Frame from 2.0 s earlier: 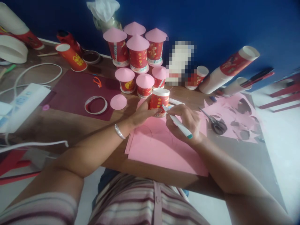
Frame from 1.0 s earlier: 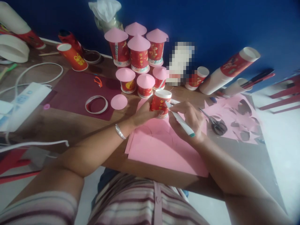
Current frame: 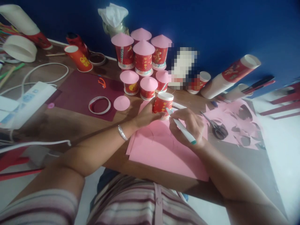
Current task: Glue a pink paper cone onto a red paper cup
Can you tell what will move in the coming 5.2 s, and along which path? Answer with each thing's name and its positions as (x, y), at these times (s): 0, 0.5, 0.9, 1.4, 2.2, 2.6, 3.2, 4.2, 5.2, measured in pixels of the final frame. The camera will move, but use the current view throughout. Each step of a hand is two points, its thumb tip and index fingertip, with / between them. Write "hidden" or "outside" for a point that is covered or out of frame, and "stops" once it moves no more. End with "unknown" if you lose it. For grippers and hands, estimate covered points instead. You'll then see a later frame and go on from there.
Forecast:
left hand: (169, 113)/(167, 101) (172, 114)/(167, 103) (171, 116)/(166, 103) (171, 114)/(167, 103) (173, 117)/(166, 103) (171, 116)/(168, 104) (172, 118)/(168, 104) (165, 109)/(164, 101) (164, 109)/(165, 103)

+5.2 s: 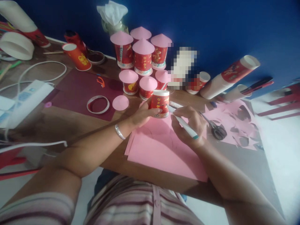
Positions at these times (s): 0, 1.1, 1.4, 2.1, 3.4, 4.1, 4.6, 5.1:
white marker with teal end: (185, 125) (183, 124) (180, 124) (184, 122) (179, 126) (186, 122) (184, 123) (179, 125)
right hand: (174, 115)/(174, 116) (173, 114)/(173, 116) (171, 116)/(172, 117) (174, 113)/(175, 116) (170, 118)/(169, 120) (176, 112)/(176, 115) (174, 113)/(174, 115) (170, 117)/(170, 118)

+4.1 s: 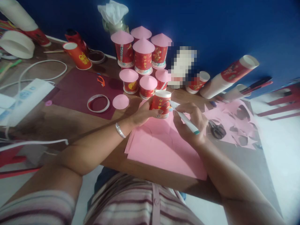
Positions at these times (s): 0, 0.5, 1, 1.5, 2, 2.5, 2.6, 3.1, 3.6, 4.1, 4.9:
white marker with teal end: (186, 121) (184, 121) (178, 123) (180, 125) (186, 120) (183, 122) (185, 122) (185, 122) (185, 121) (183, 122) (177, 124)
right hand: (175, 111)/(176, 113) (174, 112)/(174, 114) (170, 116)/(169, 117) (171, 116)/(171, 117) (175, 111)/(176, 113) (174, 113)/(173, 115) (175, 112)/(174, 115) (176, 112)/(175, 114) (175, 111)/(175, 113) (174, 112)/(173, 115) (170, 116)/(168, 118)

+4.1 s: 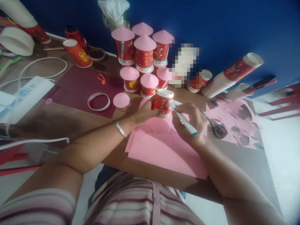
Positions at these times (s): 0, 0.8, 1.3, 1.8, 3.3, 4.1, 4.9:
white marker with teal end: (184, 121) (179, 122) (177, 124) (183, 123) (177, 124) stops
right hand: (175, 111)/(174, 114) (172, 115)/(169, 116) (169, 116)/(167, 117) (174, 114)/(173, 115) (169, 117)/(167, 118) stops

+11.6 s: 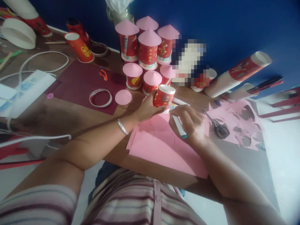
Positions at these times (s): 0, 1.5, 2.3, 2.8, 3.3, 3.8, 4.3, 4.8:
white marker with teal end: (177, 121) (187, 121) (178, 121) (179, 121) (179, 121) (179, 122) (178, 122) (184, 124)
right hand: (174, 115)/(171, 115) (178, 112)/(178, 111) (173, 115)/(172, 113) (175, 115)/(172, 114) (175, 114)/(172, 114) (175, 115)/(171, 115) (175, 115)/(172, 115) (178, 114)/(175, 115)

